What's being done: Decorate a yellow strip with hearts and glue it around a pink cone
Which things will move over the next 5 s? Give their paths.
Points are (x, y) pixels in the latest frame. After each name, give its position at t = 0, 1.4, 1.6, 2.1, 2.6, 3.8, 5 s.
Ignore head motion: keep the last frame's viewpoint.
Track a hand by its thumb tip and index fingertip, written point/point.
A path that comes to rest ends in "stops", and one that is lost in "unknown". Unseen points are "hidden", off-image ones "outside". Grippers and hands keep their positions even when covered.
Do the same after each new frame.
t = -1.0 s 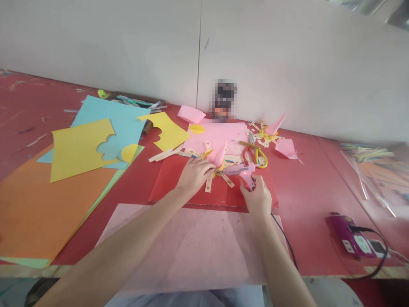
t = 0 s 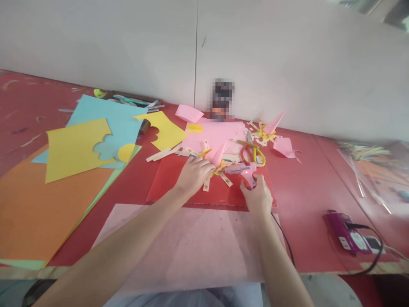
pink hot glue gun: (246, 172) (245, 171) (244, 171) (245, 172) (245, 172) (244, 171) (266, 169)
left hand: (212, 169)/(213, 172) (213, 169)/(212, 171) (213, 169)/(213, 172) (213, 169)/(212, 171) (213, 170)/(213, 171) (214, 170)/(212, 172) (224, 142)/(220, 138)
right hand: (243, 183)/(251, 178) (241, 182)/(249, 177) (240, 182)/(248, 177) (241, 182)/(249, 178) (241, 181)/(249, 178) (240, 181)/(248, 178) (258, 177)/(267, 178)

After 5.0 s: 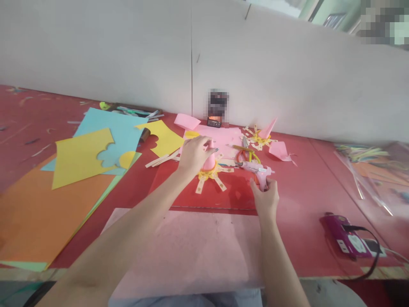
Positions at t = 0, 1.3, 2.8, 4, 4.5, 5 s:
pink hot glue gun: (260, 172) (250, 173) (239, 175) stops
left hand: (218, 148)/(215, 143) (203, 156)/(203, 154) (209, 172)/(209, 174) (205, 162)/(204, 160) (208, 175)/(208, 176) (206, 173)/(206, 177)
right hand: (252, 180)/(262, 181) (243, 182)/(252, 180) (235, 185)/(243, 181) stops

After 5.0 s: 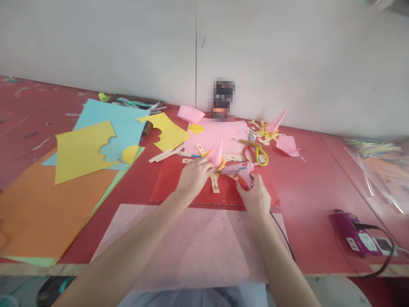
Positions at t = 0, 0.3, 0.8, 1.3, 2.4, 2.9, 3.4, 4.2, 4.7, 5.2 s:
pink hot glue gun: (244, 171) (243, 171) (242, 170) (243, 170) (246, 171) (246, 171) (247, 171) (296, 176) (290, 172) (295, 176)
right hand: (240, 182)/(248, 177) (240, 183)/(247, 177) (241, 183)/(247, 177) (241, 183)/(247, 176) (243, 183)/(250, 178) (243, 183)/(250, 178) (242, 182)/(250, 178) (289, 182)/(293, 186) (278, 168)/(283, 166) (221, 170)/(217, 170)

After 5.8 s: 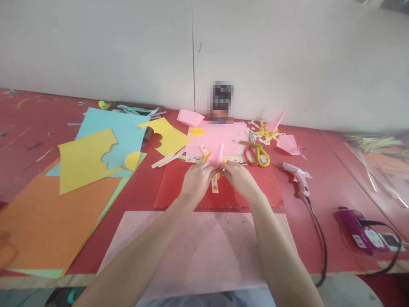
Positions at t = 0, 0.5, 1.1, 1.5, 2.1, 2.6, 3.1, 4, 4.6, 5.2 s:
left hand: (217, 171)/(216, 173) (212, 177)/(205, 176) (211, 177)/(204, 176) (210, 169)/(207, 165) (211, 170)/(210, 170) stops

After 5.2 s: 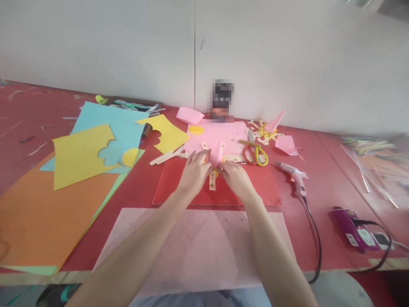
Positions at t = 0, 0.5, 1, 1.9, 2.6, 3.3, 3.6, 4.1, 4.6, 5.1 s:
left hand: (212, 168)/(212, 170) (211, 167)/(213, 170) (211, 167)/(212, 171) (211, 163)/(212, 164) (214, 169)/(213, 169) (216, 171)/(208, 147) stops
right hand: (220, 170)/(218, 172) (222, 171)/(218, 172) (221, 171)/(218, 172) (233, 163)/(230, 166) (230, 165)/(228, 172) (225, 164)/(221, 163) (222, 166)/(218, 166) (221, 166)/(217, 169) stops

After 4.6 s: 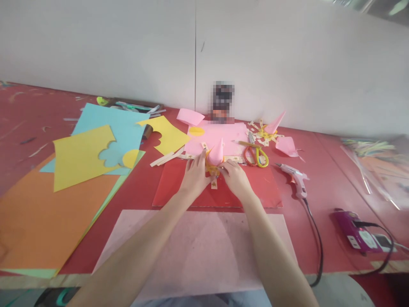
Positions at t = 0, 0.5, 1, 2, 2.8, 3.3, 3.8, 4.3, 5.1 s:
pink paper cone hat with yellow band and strips: (216, 158) (216, 157) (215, 158) (216, 158) (214, 157) (214, 157) (209, 131) (207, 128) (223, 151)
left hand: (214, 175)/(207, 151) (214, 175)/(208, 151) (214, 175)/(207, 151) (214, 175)/(207, 151) (215, 167)/(208, 148) (218, 162)/(212, 145) (210, 130)/(204, 119) (207, 126)/(203, 111) (227, 146)/(220, 123)
right hand: (221, 168)/(217, 171) (220, 168)/(218, 171) (220, 168)/(218, 172) (220, 169)/(218, 172) (233, 164)/(230, 167) (227, 164)/(224, 168) unknown

